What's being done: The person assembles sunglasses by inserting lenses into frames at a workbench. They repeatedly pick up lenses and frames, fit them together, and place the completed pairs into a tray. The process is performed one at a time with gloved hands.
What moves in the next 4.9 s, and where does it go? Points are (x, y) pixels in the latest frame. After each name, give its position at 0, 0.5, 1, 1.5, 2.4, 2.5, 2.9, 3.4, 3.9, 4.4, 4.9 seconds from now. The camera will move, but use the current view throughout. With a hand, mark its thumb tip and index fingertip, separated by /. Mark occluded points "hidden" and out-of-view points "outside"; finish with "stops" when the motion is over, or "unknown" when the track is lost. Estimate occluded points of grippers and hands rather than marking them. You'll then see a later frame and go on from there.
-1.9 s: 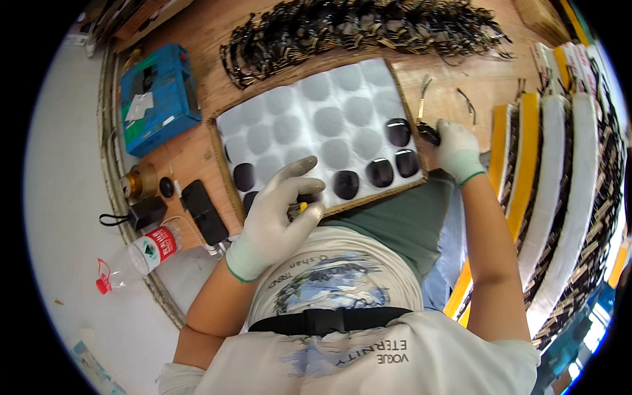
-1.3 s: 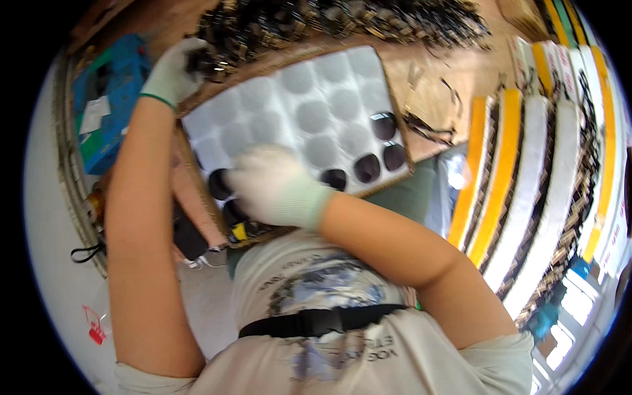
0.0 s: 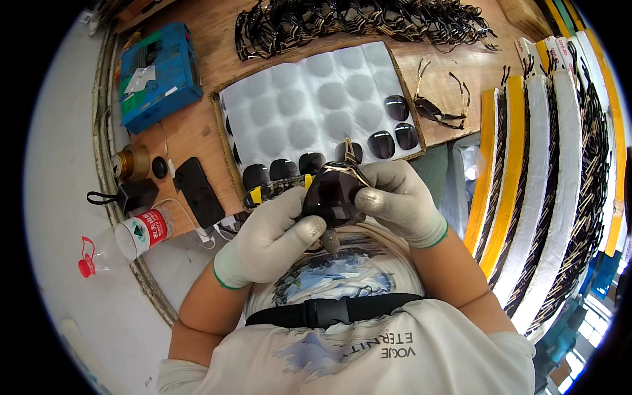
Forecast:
black and gold sunglasses frame: (334, 196) (327, 188) (323, 177) (365, 154) (445, 165) (429, 166) (386, 165) (397, 163) (395, 165) (340, 190) (330, 194)
yellow camouflage utility knife: (279, 189) (279, 189) hidden hidden hidden hidden (295, 182) (288, 187) (277, 140) stops
dark tinted lens: (333, 197) (315, 189) (313, 176) (398, 141) hidden hidden hidden hidden hidden hidden hidden
dark tinted lens: (396, 108) (396, 108) (396, 108) (396, 108) (382, 112) (392, 145) (376, 173) (387, 167) (387, 171) (341, 190) (332, 194)
left hand: (319, 220)/(331, 197) (307, 214)/(316, 204) (310, 202)/(311, 175) (359, 181)/(358, 147) (379, 112)/(370, 103) (379, 137)/(375, 128) (299, 186)/(296, 166) (285, 196)/(287, 178) (281, 136)/(282, 119) (304, 183)/(325, 176) (306, 200)/(323, 182)
right hand: (358, 194)/(340, 197) (349, 189)/(348, 209) (340, 197)/(336, 194) (375, 178)/(380, 150) (436, 195)/(438, 171) (423, 192)/(422, 167) (387, 197)/(377, 183) (394, 192)/(383, 171) (397, 194)/(387, 180) (355, 216)/(329, 197) (351, 211)/(331, 208)

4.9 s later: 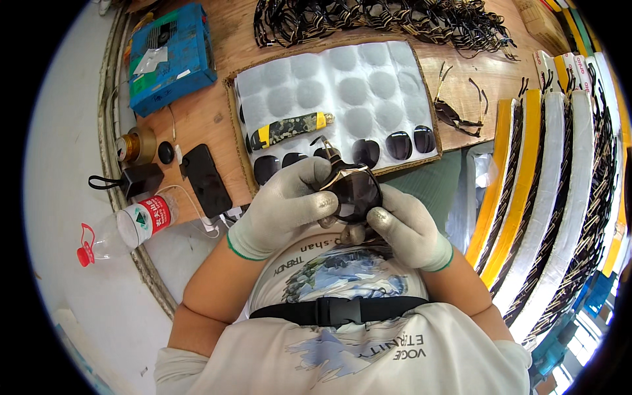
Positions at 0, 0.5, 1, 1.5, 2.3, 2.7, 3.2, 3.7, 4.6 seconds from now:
black and gold sunglasses: (457, 118) (457, 118) (457, 118) (457, 118) (457, 118) (457, 118) (458, 100) (457, 99) (553, 372)
black and gold sunglasses frame: (351, 194) (361, 202) (361, 204) (371, 197) (462, 157) (442, 115) (446, 107) (442, 104) (537, 355)
dark tinted lens: (354, 195) (364, 204) (366, 207) (376, 200) hidden hidden hidden hidden hidden
left hand: (328, 200)/(345, 181) (342, 207)/(352, 194) (340, 224)/(338, 204) (356, 228)/(350, 203) (346, 194)/(369, 182) (336, 195)/(360, 185) (331, 205)/(352, 195) (327, 213)/(334, 203) (431, 213)/(438, 208)
right hand: (371, 213)/(349, 208) (378, 224)/(367, 220) (367, 228)/(353, 202) (369, 231)/(367, 207) (458, 172)/(465, 142) (451, 122)/(451, 113) (452, 119)/(455, 99) (449, 113)/(449, 106) (540, 347)/(551, 346)

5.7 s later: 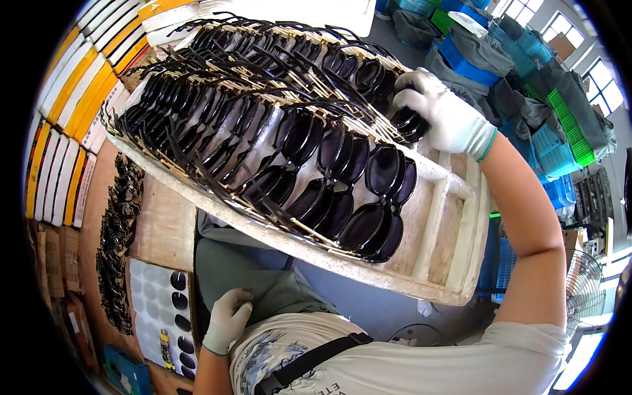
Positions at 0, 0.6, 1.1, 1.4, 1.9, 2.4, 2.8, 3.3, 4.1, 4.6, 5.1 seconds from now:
black and gold sunglasses frame: hidden hidden hidden (111, 344) (124, 325) (102, 355) (140, 371) (145, 388) (148, 391) (145, 385) (150, 361)
dark tinted lens: (186, 345) (186, 345) (186, 345) (191, 343) (182, 344) (150, 337) (153, 356) (164, 375) (171, 381) (172, 378) (185, 358)
left hand: (247, 305)/(249, 296) (222, 326)/(223, 315) (208, 392)/(192, 381) (192, 392)/(170, 378) (127, 321)/(133, 324) (115, 351)/(117, 349) (169, 370)/(171, 362) (172, 385)/(180, 377) (175, 390)/(181, 378) (181, 385)/(163, 376) (175, 360)/(175, 351)
right hand: (424, 128)/(400, 102) (439, 392)/(435, 348) (196, 345)/(189, 338) (203, 345)/(189, 333) (189, 344)/(178, 335) (156, 336)/(148, 322) (162, 355)/(149, 344) (161, 366)/(172, 370) (175, 378)/(183, 376) (183, 376)/(187, 376) (197, 362)/(187, 346)

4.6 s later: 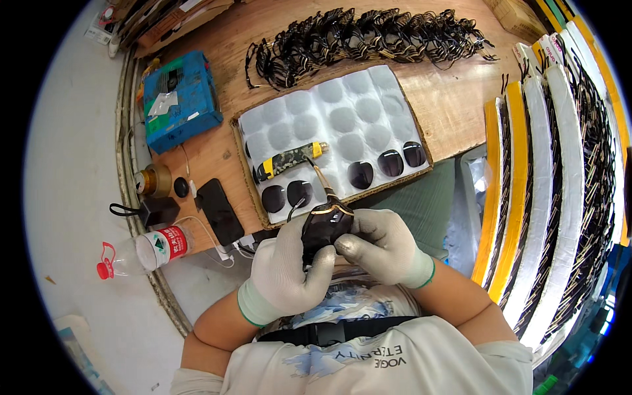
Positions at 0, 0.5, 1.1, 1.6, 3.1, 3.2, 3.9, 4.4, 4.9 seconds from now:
black and gold sunglasses frame: (326, 227) (399, 237) (444, 172) (352, 218) (338, 233) (337, 230) (320, 232) (446, 132) (446, 124)
black and gold sunglasses frame: (252, 66) (252, 66) (252, 66) (252, 66) (252, 66) (252, 66) (252, 66) (252, 66) (223, 63)
dark tinted lens: (325, 229) (392, 240) (435, 202) hidden hidden hidden hidden hidden hidden
dark tinted lens: (360, 175) (360, 175) (357, 173) (355, 219) (341, 234) (340, 232) (322, 232) hidden hidden
left hand: (327, 251)/(314, 211) (362, 220)/(360, 204) (364, 189)/(352, 175) (325, 216)/(337, 200) (324, 251)/(327, 238) (323, 249)/(325, 235) (311, 257)/(311, 216) (261, 122)/(247, 106) (238, 67)/(223, 72)
right hand: (339, 241)/(332, 239) (393, 258)/(401, 231) (433, 220)/(442, 167) (368, 243)/(350, 230) (349, 256)/(345, 248) (346, 255)/(343, 245) (358, 259)/(305, 224) (453, 139)/(448, 132) (380, 165)/(373, 154)

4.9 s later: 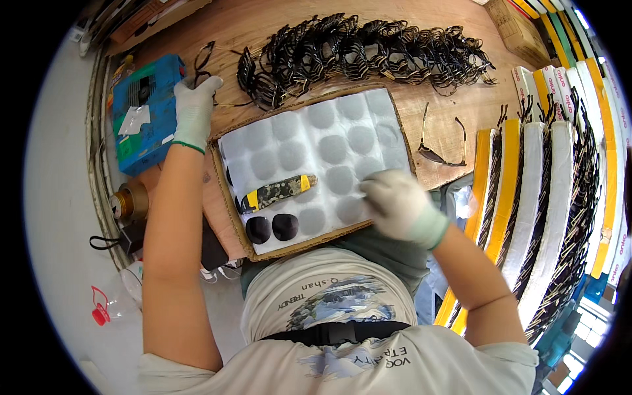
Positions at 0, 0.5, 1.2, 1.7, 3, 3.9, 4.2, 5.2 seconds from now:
black and gold sunglasses frame: (202, 67) (242, 214) (278, 266) (281, 286) (392, 290) (374, 261) (344, 303) (345, 302)
dark tinted lens: (285, 227) (284, 224) (283, 268) (282, 285) (385, 287) hidden hidden hidden
dark tinted lens: (379, 196) (379, 196) (379, 196) (379, 196) (379, 196) (348, 256) (344, 282) (346, 278)
left hand: (220, 75)/(202, 78) (249, 236)/(236, 215) (278, 286)/(284, 267) (279, 303)/(285, 282) (369, 282)/(366, 265) (351, 262)/(345, 230) (314, 282)/(325, 255) (326, 277)/(331, 267)
right hand: (371, 204)/(365, 192) (291, 233)/(296, 213) (311, 265)/(303, 247) (306, 270)/(308, 277) (382, 296)/(384, 271) (372, 277)/(365, 255) (349, 301)/(332, 286) (361, 289)/(342, 285)

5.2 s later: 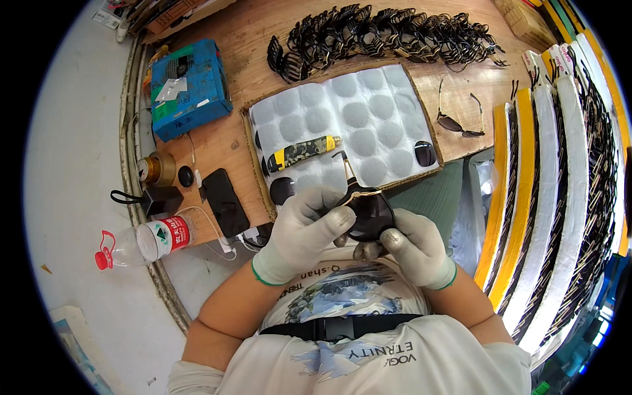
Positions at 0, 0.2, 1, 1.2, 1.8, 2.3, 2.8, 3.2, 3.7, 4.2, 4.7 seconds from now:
black and gold sunglasses frame: (365, 214) (368, 218) (364, 221) (363, 215) (359, 199) (382, 193) (445, 133) (447, 131) (451, 127) stops
black and gold sunglasses frame: hidden hidden hidden hidden hidden (308, 48) (289, 62) (239, 52) (237, 199) (258, 206) (323, 217)
dark tinted lens: (367, 216) (370, 220) (367, 223) (365, 217) (360, 202) hidden hidden hidden hidden hidden hidden
dark tinted lens: (282, 190) (282, 190) (282, 190) (282, 190) (282, 190) (282, 190) (282, 190) (282, 190) (280, 193) (321, 219) (329, 217)
left hand: (347, 210)/(353, 209) (348, 213)/(347, 215) (345, 232)/(341, 231) (345, 227)/(342, 220) (350, 225)/(342, 210) (341, 200)/(334, 175) (285, 66)/(285, 72) (239, 54)/(240, 55) (256, 230)/(256, 212) (271, 215)/(275, 201) (315, 235)/(322, 225)
right hand: (384, 232)/(364, 232) (385, 239)/(370, 237) (370, 246)/(362, 232) (369, 238)/(367, 193) (363, 230)/(365, 213) (398, 201)/(389, 173) (456, 137)/(452, 131) (416, 132)/(421, 110) (285, 203)/(295, 181) (336, 227)/(343, 201) (352, 215)/(343, 222)

